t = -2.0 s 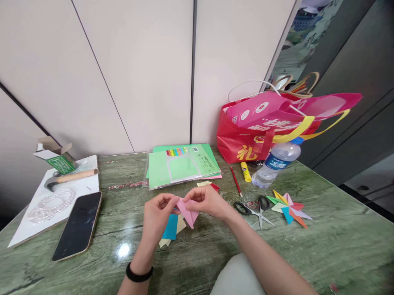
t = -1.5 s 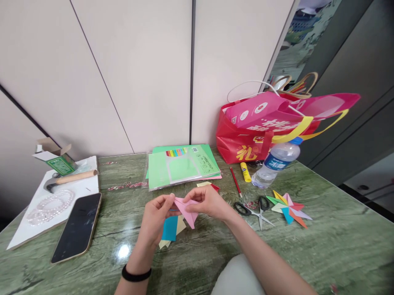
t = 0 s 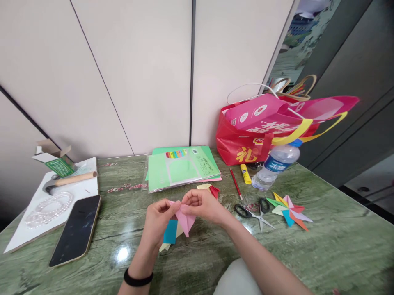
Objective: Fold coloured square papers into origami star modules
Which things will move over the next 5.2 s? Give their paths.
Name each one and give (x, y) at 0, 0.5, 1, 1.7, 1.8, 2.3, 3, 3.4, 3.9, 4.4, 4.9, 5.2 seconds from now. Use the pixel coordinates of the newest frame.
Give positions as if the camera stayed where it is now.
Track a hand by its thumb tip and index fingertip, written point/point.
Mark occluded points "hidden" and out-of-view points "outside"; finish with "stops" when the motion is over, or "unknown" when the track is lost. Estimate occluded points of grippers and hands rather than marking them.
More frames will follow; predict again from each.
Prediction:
pink origami paper: (185, 218) (187, 217) (187, 218) (180, 214) (181, 214) (176, 210) (179, 210) (180, 211) (179, 210) (180, 214) (182, 213) (181, 208)
left hand: (183, 203)/(179, 211) (185, 205)/(181, 212) (185, 204)/(183, 214) (177, 201)/(174, 207) (177, 200)/(174, 207) (174, 197)/(170, 205) (179, 200)/(178, 201) (180, 201)/(180, 200) (179, 200)/(179, 199) (182, 202)/(179, 194) (184, 206)/(178, 205) (181, 202)/(179, 203)
right hand: (181, 213)/(184, 206) (181, 208)/(182, 207) (187, 209)/(187, 210) (190, 209)/(188, 209) (190, 209)/(189, 210) (188, 200)/(190, 200) (183, 203)/(183, 200) (187, 201)/(186, 198) (184, 202)/(183, 200) (182, 204)/(182, 201) (183, 207)/(180, 203) (183, 203)/(186, 202)

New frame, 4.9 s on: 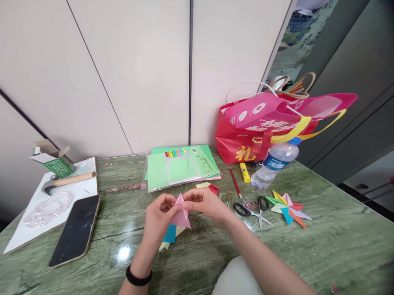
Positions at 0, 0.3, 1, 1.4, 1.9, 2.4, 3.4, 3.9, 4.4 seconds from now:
left hand: (183, 206)/(177, 204) (180, 202)/(178, 202) (182, 201)/(181, 201) (180, 199)/(183, 196) (183, 203)/(182, 204) (182, 204)/(182, 203) (184, 204)/(180, 206) (181, 201)/(181, 206) (185, 204)/(184, 205)

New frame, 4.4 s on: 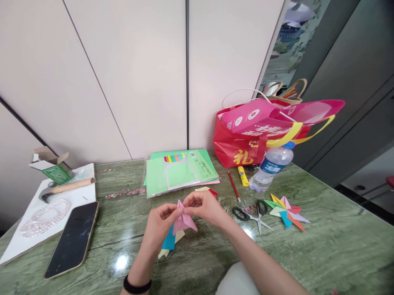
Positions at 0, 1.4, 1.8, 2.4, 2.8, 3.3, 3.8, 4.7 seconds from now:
pink origami paper: (183, 219) (188, 225) (186, 233) (180, 216) (179, 215) (175, 216) (176, 216) (180, 214)
left hand: (184, 208)/(184, 210) (192, 215)/(190, 221) (193, 215)/(190, 228) (181, 205)/(182, 212) (181, 205)/(183, 207) (179, 205)/(177, 208) (179, 206)/(176, 213) (185, 213)/(183, 216)

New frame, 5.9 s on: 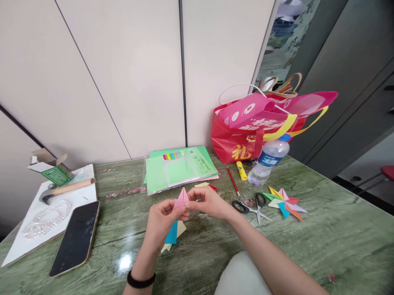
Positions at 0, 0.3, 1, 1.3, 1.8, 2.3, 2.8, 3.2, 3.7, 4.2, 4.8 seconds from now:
pink origami paper: (182, 201) (184, 200) (181, 198) (183, 198) (185, 199) (186, 201) (192, 201) (193, 207) (181, 198) (181, 203) (181, 205)
left hand: (188, 207)/(187, 207) (190, 208)/(188, 207) (186, 204)/(185, 204) (188, 206)/(185, 203) (192, 209)/(188, 197) (190, 208)/(191, 201) (199, 215)/(199, 210) (201, 222)/(204, 223) (186, 203)/(187, 199) (186, 203)/(188, 197) (178, 200)/(179, 196)
right hand: (185, 207)/(188, 206) (183, 206)/(189, 206) (186, 207)/(185, 198) (185, 205)/(185, 203) (188, 194)/(190, 198) (186, 194)/(189, 199) (182, 202)/(197, 205) (181, 204)/(191, 211) (185, 193)/(186, 197) (184, 207)/(182, 201) (187, 196)/(186, 201)

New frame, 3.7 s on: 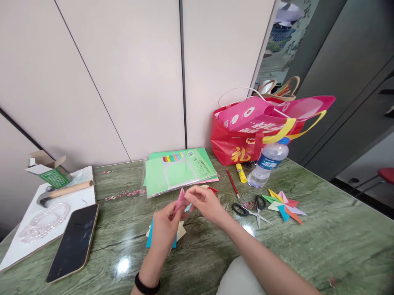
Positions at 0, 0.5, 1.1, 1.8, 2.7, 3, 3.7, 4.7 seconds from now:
pink origami paper: (182, 202) (181, 206) (181, 209) (176, 211) (176, 199) (177, 201) (178, 206) (177, 208)
left hand: (186, 207)/(187, 202) (186, 207)/(188, 200) (178, 203)/(179, 199) (176, 201)/(176, 204) (182, 202)/(183, 206) (184, 207)/(184, 208) (183, 210)/(185, 203) (187, 210)/(185, 203)
right hand: (185, 196)/(186, 201) (184, 210)/(182, 204) (187, 199)/(186, 204) (181, 211)/(184, 202) (181, 206)/(183, 204) (181, 201)/(184, 200) (182, 203)/(184, 207) (180, 202)/(185, 209)

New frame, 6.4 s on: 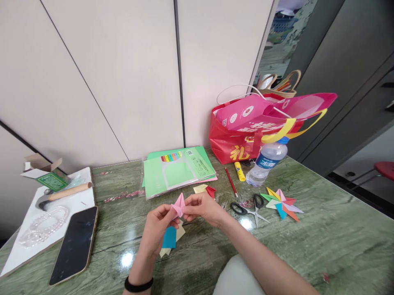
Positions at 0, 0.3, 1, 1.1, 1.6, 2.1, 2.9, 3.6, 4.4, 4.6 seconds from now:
pink origami paper: (179, 206) (178, 208) (180, 207) (181, 206) (179, 205) (179, 210) (180, 211) (183, 215) (181, 194) (197, 178)
left hand: (180, 209)/(179, 214) (175, 203)/(179, 215) (185, 214)/(182, 209) (185, 213)/(181, 208) (180, 209)/(178, 205) (180, 209)/(179, 204) (182, 211)/(182, 209) (180, 208)/(177, 217) (171, 204)/(170, 205) (173, 221)/(162, 206)
right hand: (182, 211)/(183, 210) (181, 209)/(185, 209) (181, 211)/(184, 211) (180, 212)/(184, 212) (179, 213)/(183, 211) (179, 212)/(182, 211) (181, 213)/(182, 214) (179, 211)/(183, 211) (187, 201)/(188, 202) (206, 184)/(202, 183)

